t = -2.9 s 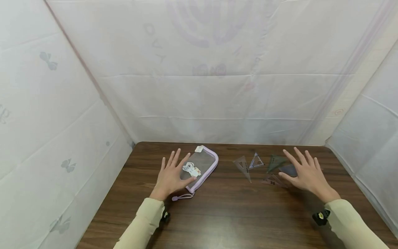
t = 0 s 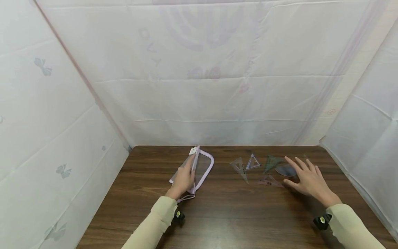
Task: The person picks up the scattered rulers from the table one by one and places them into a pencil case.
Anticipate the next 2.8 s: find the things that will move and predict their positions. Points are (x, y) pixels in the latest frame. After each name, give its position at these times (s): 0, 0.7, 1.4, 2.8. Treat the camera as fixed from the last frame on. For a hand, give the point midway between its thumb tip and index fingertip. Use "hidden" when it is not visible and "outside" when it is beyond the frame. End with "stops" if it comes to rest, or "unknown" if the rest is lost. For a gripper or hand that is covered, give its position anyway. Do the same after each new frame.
left hand: (189, 164) (187, 165) (184, 165) (182, 168)
right hand: (280, 170) (281, 170) (280, 169) (264, 159)

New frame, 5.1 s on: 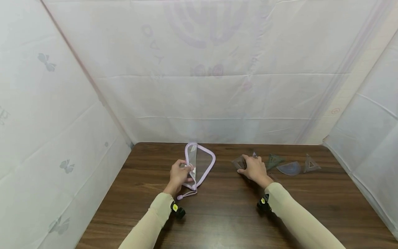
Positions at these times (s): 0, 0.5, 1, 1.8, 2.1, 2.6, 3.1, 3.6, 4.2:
translucent gray triangle ruler: (239, 164) (239, 163) (239, 162) (241, 160) (243, 158) (246, 155) (247, 154) (245, 151) (235, 148)
right hand: (235, 163) (237, 161) (237, 161) (239, 159) (241, 155) (244, 151) (243, 148) (240, 146) (231, 144)

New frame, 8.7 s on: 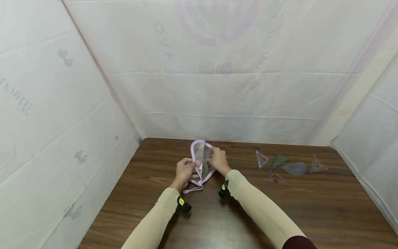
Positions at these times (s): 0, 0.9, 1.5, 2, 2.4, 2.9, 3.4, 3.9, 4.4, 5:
right hand: (202, 154) (205, 151) (211, 148) (221, 147) (227, 148) (237, 151) (251, 156) (266, 161) (270, 166) (268, 172)

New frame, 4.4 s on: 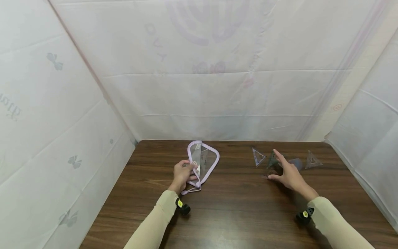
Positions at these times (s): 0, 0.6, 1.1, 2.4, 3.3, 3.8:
translucent pink triangle ruler: (271, 176) (271, 173) (270, 172) (271, 170) (273, 164) (270, 161)
right hand: (267, 163) (265, 170) (266, 172) (271, 168) (273, 161) (272, 158)

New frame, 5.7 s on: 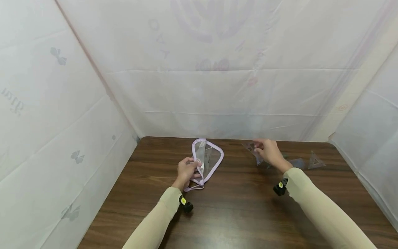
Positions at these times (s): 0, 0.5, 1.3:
translucent pink triangle ruler: (252, 149) (244, 147) (235, 148)
right hand: (250, 145) (240, 144) (232, 144)

